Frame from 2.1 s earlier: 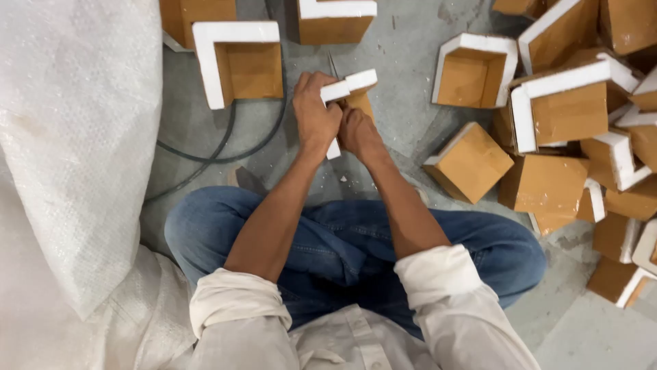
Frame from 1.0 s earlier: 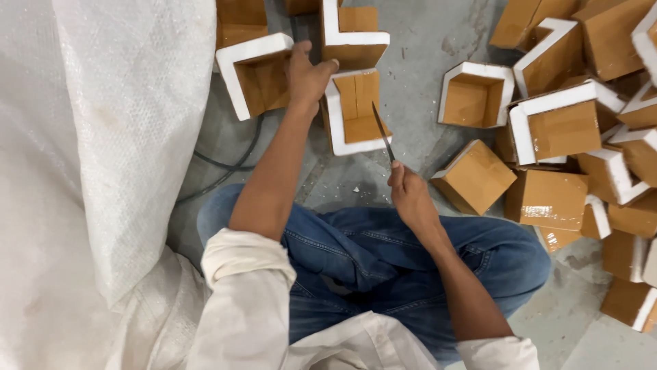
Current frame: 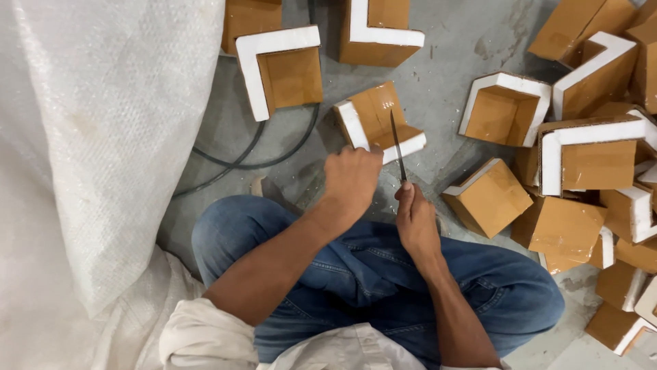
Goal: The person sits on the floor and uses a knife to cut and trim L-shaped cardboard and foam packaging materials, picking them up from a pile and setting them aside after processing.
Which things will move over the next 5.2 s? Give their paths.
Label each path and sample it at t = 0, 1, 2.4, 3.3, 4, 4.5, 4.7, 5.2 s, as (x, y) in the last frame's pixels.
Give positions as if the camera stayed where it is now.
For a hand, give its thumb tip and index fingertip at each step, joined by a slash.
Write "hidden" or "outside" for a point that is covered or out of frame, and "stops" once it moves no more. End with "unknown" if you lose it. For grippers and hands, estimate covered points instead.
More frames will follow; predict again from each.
knife: (398, 152) (403, 151) (403, 162) (402, 166) (398, 148) (394, 154) (391, 161) (393, 179)
left hand: (371, 162)/(371, 158) (379, 164)/(379, 154) (376, 158)/(375, 142) (374, 144)/(373, 142) (374, 150)/(378, 145) (372, 155)/(371, 139) (366, 147)/(370, 139) (368, 142)/(371, 130)
right hand: (408, 184)/(400, 196) (410, 179)/(402, 195) (409, 191)/(402, 204) (406, 194)/(401, 211) (401, 172)/(396, 185) (397, 168)/(393, 182) (393, 179)/(391, 192) (400, 201)/(393, 215)

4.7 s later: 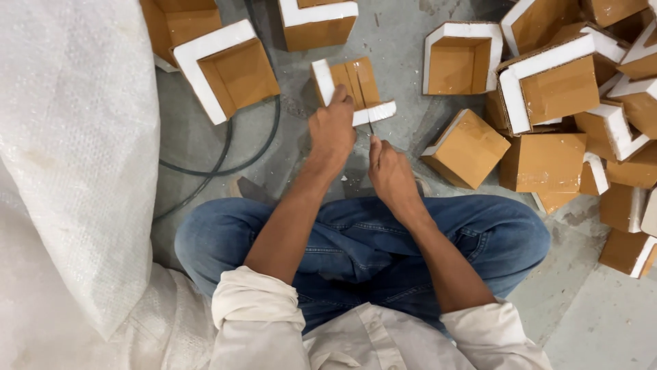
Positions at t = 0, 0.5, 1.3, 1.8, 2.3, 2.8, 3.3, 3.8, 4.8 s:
knife: (370, 123) (366, 141) (374, 135) (379, 134) (374, 124) (369, 125) (367, 134) (366, 124) (360, 125)
right hand: (374, 140)/(376, 155) (385, 160)/(383, 177) (378, 164)/(384, 160) (377, 157)/(384, 158) (367, 144)/(376, 139) (362, 149)/(369, 136) (362, 155)/(367, 152) (357, 139)/(363, 131) (359, 143)/(365, 140)

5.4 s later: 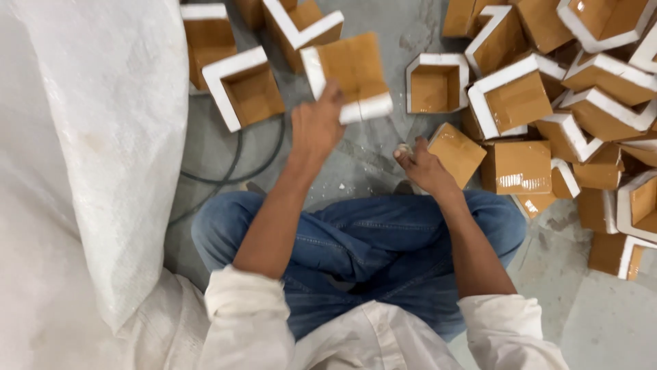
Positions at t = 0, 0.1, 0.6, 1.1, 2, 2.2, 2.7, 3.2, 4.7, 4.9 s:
knife: (400, 146) (381, 155) (381, 155) (381, 155) (381, 155) (381, 155) (381, 155) (381, 155) (387, 146) (388, 146)
cardboard and foam corner piece: (347, 76) (367, 94) (387, 99) (377, 86) (371, 87) (355, 94) (367, 156) (374, 115) hidden hidden
cardboard and foam corner piece: (244, 88) (244, 88) (244, 88) (244, 88) (244, 88) (244, 88) (244, 88) (244, 88) (249, 91) (293, 100)
narrow L-shaped cardboard and foam strip: hidden hidden hidden (430, 107) (475, 93) (431, 106) (381, 95) (100, 286) stops
left hand: (339, 117)/(340, 105) (340, 134)/(350, 123) (356, 134)/(368, 117) (356, 131)/(373, 111) (370, 129)/(358, 104) (374, 135)/(364, 110) (354, 156)/(360, 146) (377, 152)/(372, 118) (251, 94)/(215, 56) (277, 111)/(262, 72)
right hand: (397, 151)/(419, 139) (415, 139)/(424, 128) (403, 106)/(395, 107) (419, 108)/(416, 104) (470, 95)/(437, 107) (430, 111)/(425, 106) (382, 104)/(370, 112) (392, 165)/(398, 119) (383, 171)/(400, 160) (383, 170)/(399, 159)

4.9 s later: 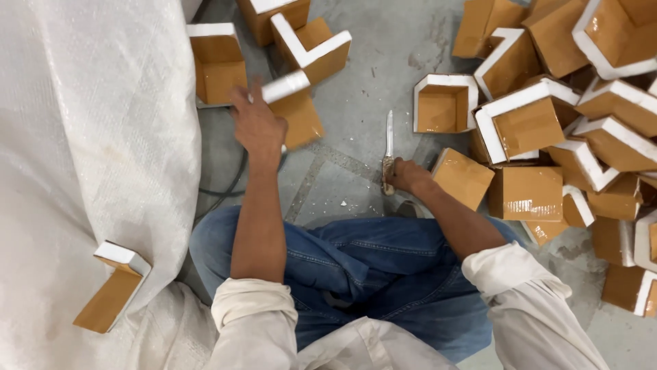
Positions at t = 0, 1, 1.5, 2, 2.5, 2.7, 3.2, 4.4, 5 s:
knife: (389, 154) (336, 104) (320, 113) (320, 112) (325, 122) (318, 106) (324, 110) (324, 120) (325, 118)
cardboard and foam corner piece: (287, 111) (328, 125) stops
left hand: (275, 122)/(260, 86) (316, 124)/(303, 103) (318, 125)/(304, 105) (318, 126)/(305, 106) stops
right hand: (384, 178)/(400, 167) (361, 140)/(366, 116) (344, 139)/(356, 149) (344, 130)/(347, 158) (344, 133)/(347, 154) (341, 127)/(348, 144) (345, 130)/(349, 143) (344, 148)/(355, 149) (346, 147)/(356, 147)

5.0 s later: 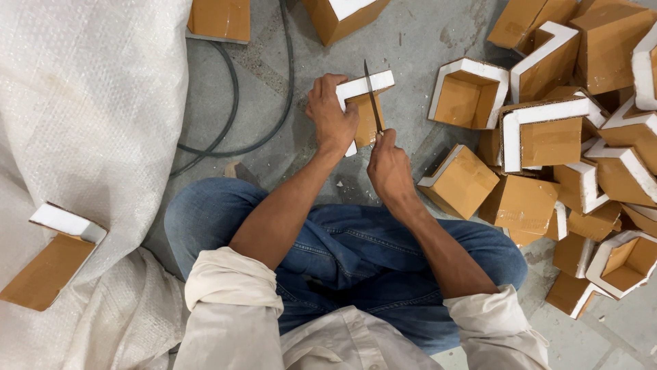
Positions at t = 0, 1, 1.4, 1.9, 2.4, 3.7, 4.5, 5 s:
knife: (373, 103) (373, 104) (372, 101) (372, 98) (365, 96) (375, 131) (363, 110) (370, 136)
cardboard and foam corner piece: (363, 109) (364, 110) (363, 108) (364, 110) (364, 107) (369, 125) stops
left hand: (349, 106)/(343, 80) (350, 106)/(347, 78) (348, 104)/(345, 79) (349, 106)/(347, 79) (350, 107)/(351, 83) (350, 113)/(357, 93) (355, 117)/(363, 97) (355, 110)/(361, 92)
right hand: (375, 139)/(384, 141) (375, 139)/(384, 142) (375, 138)/(384, 140) (374, 139)/(382, 135) (361, 125)/(374, 114) (381, 145)/(373, 160) (370, 117)/(365, 134) (371, 149)/(370, 162)

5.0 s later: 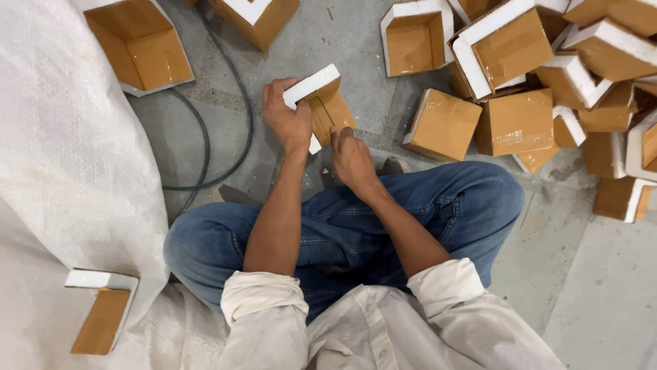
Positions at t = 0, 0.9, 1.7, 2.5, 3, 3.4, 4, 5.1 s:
knife: (328, 117) hidden (330, 102) hidden hidden (312, 81) (347, 136) (364, 126)
cardboard and foam corner piece: (319, 107) (322, 115) (330, 111) (325, 113) (323, 112) (322, 116) (326, 98) (312, 94)
left hand: (298, 102)/(294, 83) (303, 111)/(299, 95) (315, 112)/(310, 101) (306, 105)/(301, 87) (306, 103)/(302, 88) (303, 109)/(303, 93) (295, 80)/(291, 70) (315, 131)/(314, 113)
right hand: (333, 130)/(342, 141) (339, 123)/(344, 149) (333, 110)/(340, 136) (332, 132)/(337, 121) (331, 121)/(336, 115) (330, 117)/(332, 111) (353, 153)/(360, 161) (379, 147)/(373, 174)

